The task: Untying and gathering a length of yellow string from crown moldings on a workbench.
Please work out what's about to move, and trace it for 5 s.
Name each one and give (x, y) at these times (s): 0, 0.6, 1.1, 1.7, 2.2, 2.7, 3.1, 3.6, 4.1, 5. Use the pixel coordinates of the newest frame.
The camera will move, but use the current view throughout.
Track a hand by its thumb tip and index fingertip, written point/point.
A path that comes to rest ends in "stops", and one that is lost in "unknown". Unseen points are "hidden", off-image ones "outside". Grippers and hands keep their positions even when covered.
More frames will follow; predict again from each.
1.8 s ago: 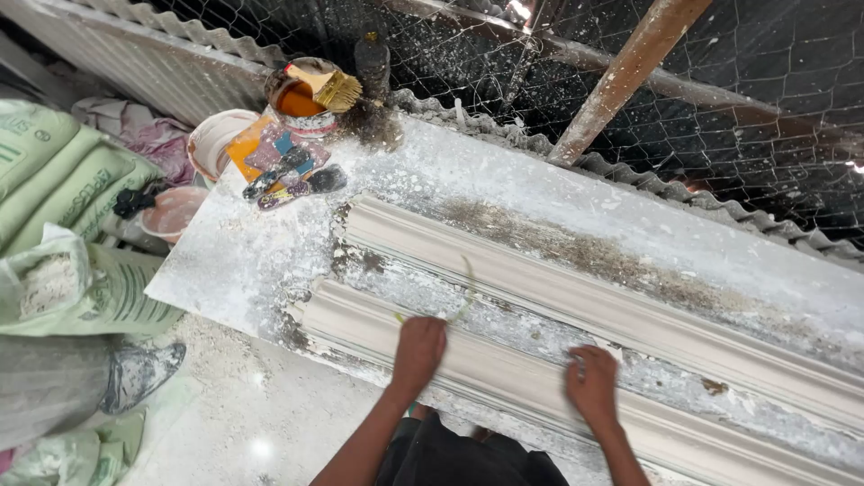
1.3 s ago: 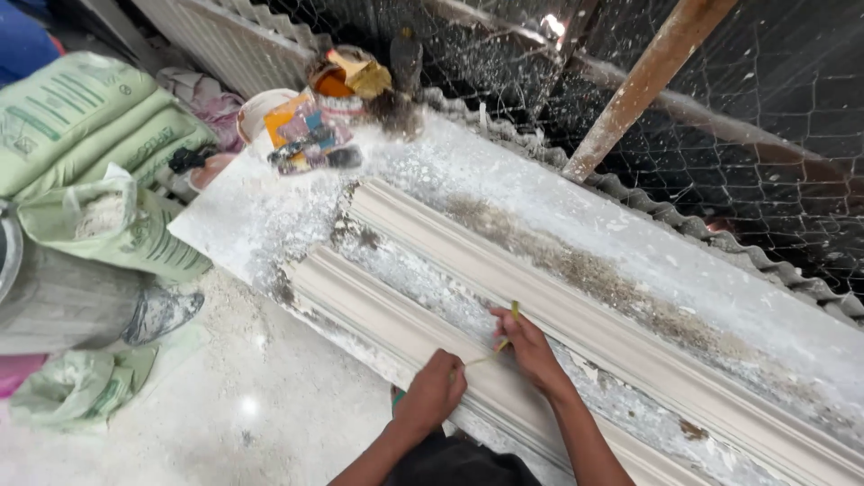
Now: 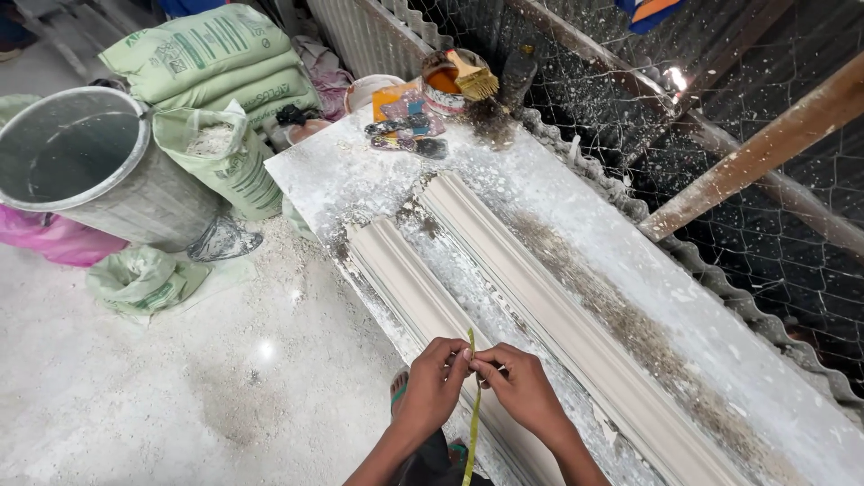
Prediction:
yellow string (first knotted loop): (477, 398) (465, 418) (476, 351) (437, 355) (439, 304) (435, 288) (441, 286) (442, 290) (540, 319) (458, 325)
thin yellow string strand: hidden hidden hidden hidden hidden hidden hidden hidden (435, 256) (432, 211)
left hand: (468, 352)/(469, 349) (471, 356)/(469, 359) (478, 365)/(470, 359) (425, 343)/(428, 345) (412, 276)/(415, 277) (414, 254)/(412, 236) (425, 236)/(425, 221) (431, 233)/(432, 229) (407, 245)/(407, 247) (477, 272)/(484, 269)
right hand: (474, 364)/(470, 361) (479, 365)/(475, 371) (481, 366)/(483, 362) (428, 347)/(436, 351) (420, 289)/(429, 293) (423, 256)/(423, 258) (434, 244)/(438, 241) (438, 236)/(440, 241) (624, 312)/(609, 301) (486, 282)/(483, 284)

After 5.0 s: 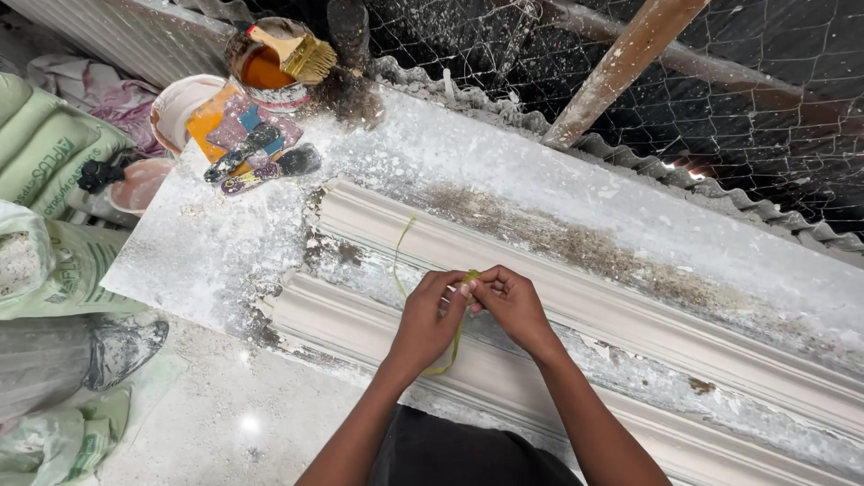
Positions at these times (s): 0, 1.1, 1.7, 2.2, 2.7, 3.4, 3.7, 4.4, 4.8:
yellow string (first knotted loop): (459, 324) (734, 300) (468, 310) (453, 305) (450, 302) (484, 304) (484, 304) (481, 286) (619, 308)
thin yellow string strand: hidden hidden hidden hidden hidden (365, 262) (387, 257) (341, 251) (354, 252)
left hand: (470, 292)/(471, 280) (344, 245)/(343, 243) (461, 297)/(465, 284) (451, 290)/(454, 286) (446, 299)/(439, 292) (367, 264)/(369, 268) (381, 253)/(384, 254) (303, 244)/(309, 246) (306, 258)/(306, 258)
right hand: (474, 283)/(470, 284) (781, 281)/(758, 287) (471, 296)/(472, 275) (455, 300)/(456, 281) (452, 295)/(453, 267) (846, 332)/(837, 328) (531, 283)/(529, 256) (481, 288)/(475, 297) (627, 287)/(621, 291)

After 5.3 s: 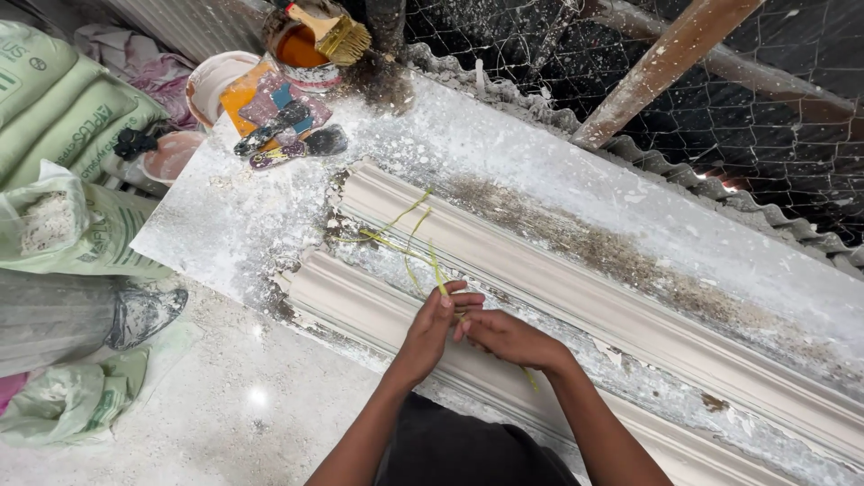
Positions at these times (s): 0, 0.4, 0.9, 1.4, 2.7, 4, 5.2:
yellow string (first knotted loop): (462, 316) (450, 315) (495, 350) (514, 314) (479, 314) hidden (542, 350)
left hand: (448, 295)/(466, 284) (404, 281)/(419, 281) (485, 309)/(495, 309) (514, 323)/(516, 325) (471, 315)/(480, 313) (530, 402)/(538, 403) (538, 351)/(540, 344)
right hand: (466, 322)/(462, 341) (495, 306)/(493, 322) (522, 293)/(514, 298) (528, 300)/(503, 297) (493, 319)/(475, 312) (527, 390)/(520, 394) (543, 346)/(551, 340)

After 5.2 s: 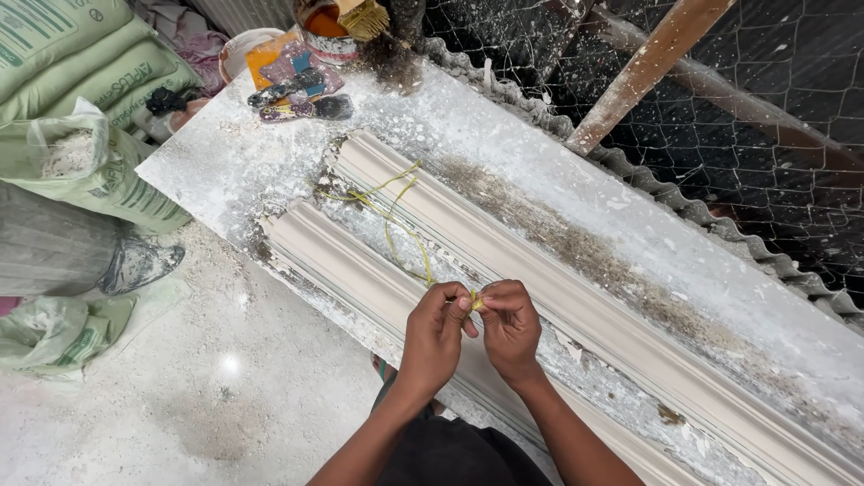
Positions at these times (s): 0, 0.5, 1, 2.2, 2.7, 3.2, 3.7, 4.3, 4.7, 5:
yellow string (first knotted loop): (474, 302) (460, 288) (456, 283) (461, 285) (481, 283) (465, 306) (433, 292) (403, 264) (435, 276) (414, 285)
left hand: (468, 299)/(474, 298) (454, 297)/(458, 288) (452, 282)/(460, 282) (468, 289)/(469, 281) (467, 291)/(472, 295) (432, 299)/(431, 321) (404, 288)/(415, 291) (374, 260)/(387, 256) (425, 298)/(418, 309) (409, 262)/(400, 268)
right hand: (480, 306)/(488, 301) (467, 293)/(470, 288) (463, 281)/(467, 271) (478, 279)/(473, 275) (464, 289)/(453, 284) (504, 297)/(499, 315) (467, 276)/(451, 272) (425, 260)/(428, 263) (457, 266)/(459, 275) (418, 300)/(424, 304)

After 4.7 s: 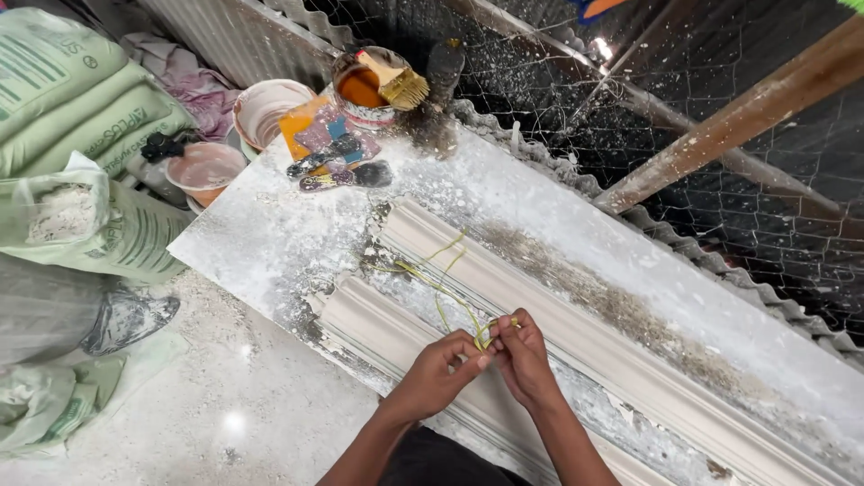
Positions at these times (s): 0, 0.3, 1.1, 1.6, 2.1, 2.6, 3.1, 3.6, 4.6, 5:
yellow string (first knotted loop): (486, 333) (455, 336) (507, 314) (507, 314) (511, 316) (518, 301) (499, 315) (517, 325) (565, 294) (565, 294)
thin yellow string strand: (437, 289) (437, 289) (446, 280) (458, 291) (458, 279) stops
yellow string strand (second knotted): (460, 300) (460, 300) (460, 300) (460, 300) (460, 300) (460, 300) (460, 300) (482, 318) (509, 348) (520, 348)
left hand: (485, 362)/(477, 372) (445, 310)/(437, 316) (437, 304)/(442, 288) (457, 317)/(470, 305) (498, 322)/(492, 320) (502, 317)/(497, 299) (457, 293)/(456, 280) (470, 340)/(479, 336) (478, 328)/(478, 332) (491, 331)/(489, 336)
right hand: (504, 319)/(506, 328) (462, 353)/(469, 357) (536, 294)/(544, 281) (526, 336)/(522, 328) (516, 313)/(519, 312) (529, 309)/(528, 312) (506, 332)/(503, 330) (530, 327)/(527, 323) (520, 301)/(503, 313) (522, 304)/(502, 311)

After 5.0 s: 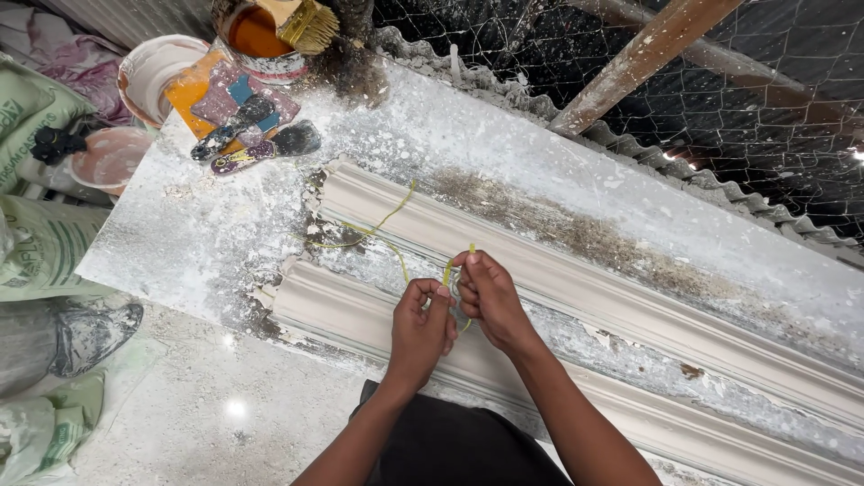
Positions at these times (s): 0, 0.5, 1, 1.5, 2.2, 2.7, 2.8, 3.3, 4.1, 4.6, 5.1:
yellow string strand (second knotted): (462, 324) (448, 279) (447, 319) (471, 279) (458, 284) (454, 322) (457, 319) (477, 300) (492, 293) (475, 302) hidden
left hand: (447, 292)/(448, 297) (450, 289)/(450, 293) (423, 315)/(435, 305) (439, 291)/(438, 289) (446, 321)/(449, 304) (461, 343)/(465, 339) (456, 324)/(468, 318) (458, 284)/(462, 290) (456, 297)/(461, 285) (445, 289)/(450, 288) (447, 287)/(453, 285)
right hand: (477, 256)/(457, 268) (460, 267)/(438, 273) (450, 309)/(442, 314) (442, 290)/(421, 282) (452, 295)/(437, 297) (464, 330)/(462, 338) (463, 314)/(458, 320) (466, 295)/(473, 288) (468, 290)/(472, 287) (452, 294)/(446, 281) (453, 281)/(451, 283)

